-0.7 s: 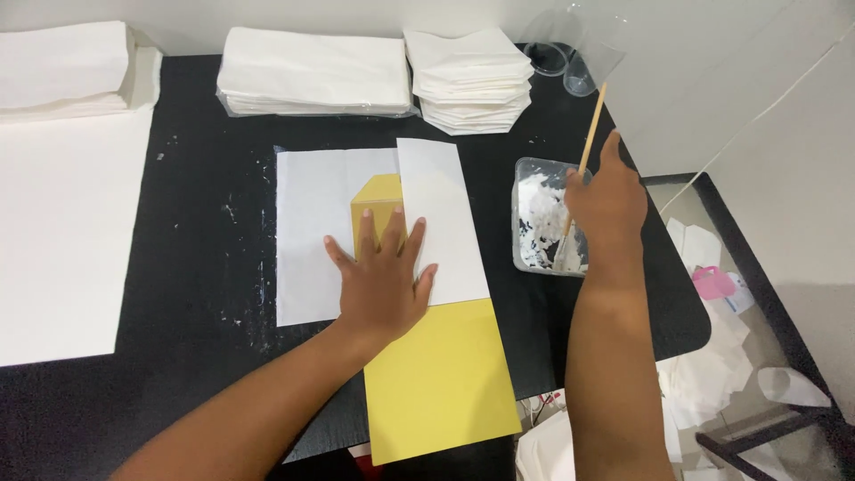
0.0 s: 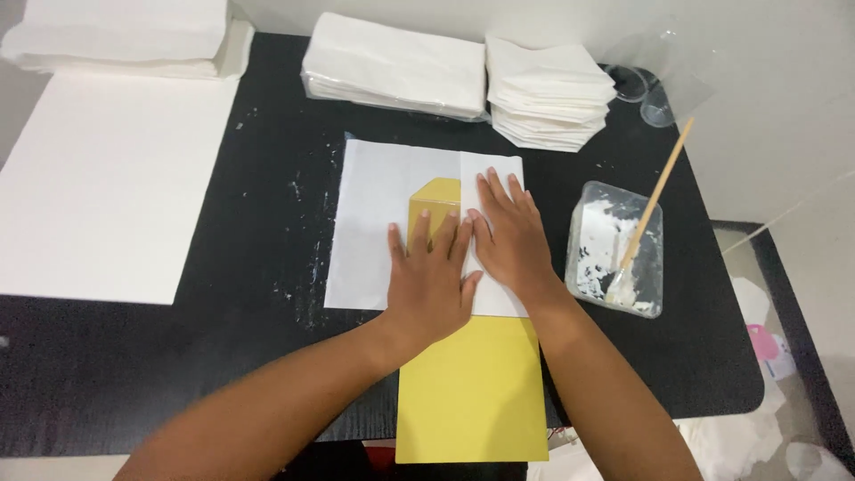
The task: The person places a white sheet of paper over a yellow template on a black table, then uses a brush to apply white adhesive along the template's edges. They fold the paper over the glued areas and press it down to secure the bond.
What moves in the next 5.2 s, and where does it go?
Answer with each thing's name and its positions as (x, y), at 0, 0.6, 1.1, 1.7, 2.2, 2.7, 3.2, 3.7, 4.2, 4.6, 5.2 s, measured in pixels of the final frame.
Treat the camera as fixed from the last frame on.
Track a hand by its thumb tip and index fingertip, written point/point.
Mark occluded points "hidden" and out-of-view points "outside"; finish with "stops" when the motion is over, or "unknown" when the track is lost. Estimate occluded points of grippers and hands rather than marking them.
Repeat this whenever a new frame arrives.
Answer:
white paper sheet: (427, 227) (427, 234) (430, 235) (431, 232) (431, 231) (445, 231) (450, 235) (469, 234) stops
left hand: (477, 274)/(466, 225) (405, 161)/(390, 132) (414, 160)/(403, 121) (411, 152)/(396, 142) (375, 159)/(351, 126) (403, 308)/(321, 204) (396, 282)/(342, 224) (443, 275)/(413, 204) (445, 268)/(427, 203) (457, 275)/(461, 218) (478, 324)/(488, 245)
right hand: (473, 211)/(478, 177) (472, 210)/(480, 178) (473, 210)/(481, 178) (475, 210)/(480, 178) (476, 213)/(482, 177) (473, 209)/(480, 178) (480, 204)/(481, 178) (491, 206)/(482, 177) (493, 208)/(487, 175) stops

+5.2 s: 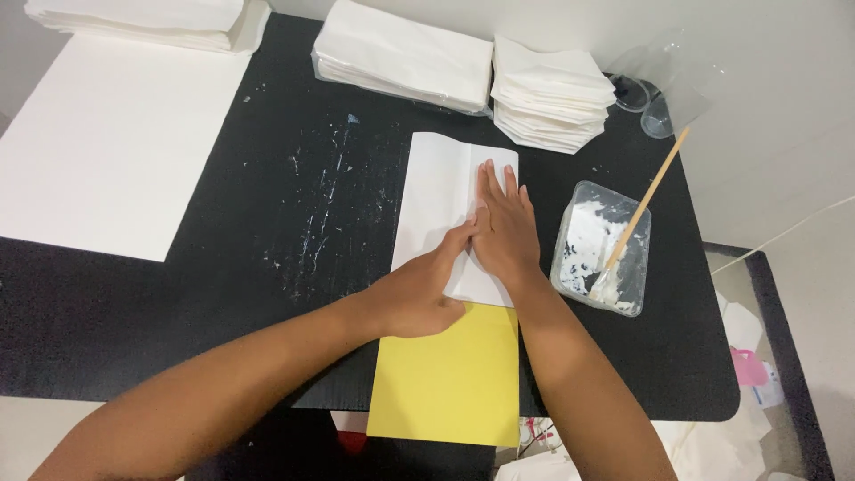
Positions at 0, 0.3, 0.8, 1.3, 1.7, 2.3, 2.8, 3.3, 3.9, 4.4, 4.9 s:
white paper sheet: (458, 220) (458, 221) (458, 220) (459, 220) (459, 224) (445, 220) (429, 212) (429, 211) (423, 211) (414, 207) (399, 223)
yellow template board: (452, 303) (452, 303) (452, 303) (452, 303) (452, 303) (443, 305) (427, 298) (423, 295) (418, 295) (410, 293) (390, 304)
left hand: (456, 305)/(474, 231) (453, 275)/(457, 228) (462, 274)/(455, 231) (460, 258)/(462, 218) (480, 177)/(480, 151) (447, 342)/(456, 277) (432, 251)/(437, 217) (433, 245)/(440, 202) (440, 192)/(441, 160) (400, 338)/(418, 285) (358, 347)/(387, 297)
right hand: (485, 205)/(483, 169) (487, 207)/(483, 169) (485, 205)/(481, 168) (484, 208)/(487, 173) (489, 206)/(488, 173) (487, 206)/(486, 161) (462, 203)/(463, 171) (463, 204)/(462, 171) (461, 203)/(461, 172) (449, 199)/(453, 168) (488, 237)/(478, 215)

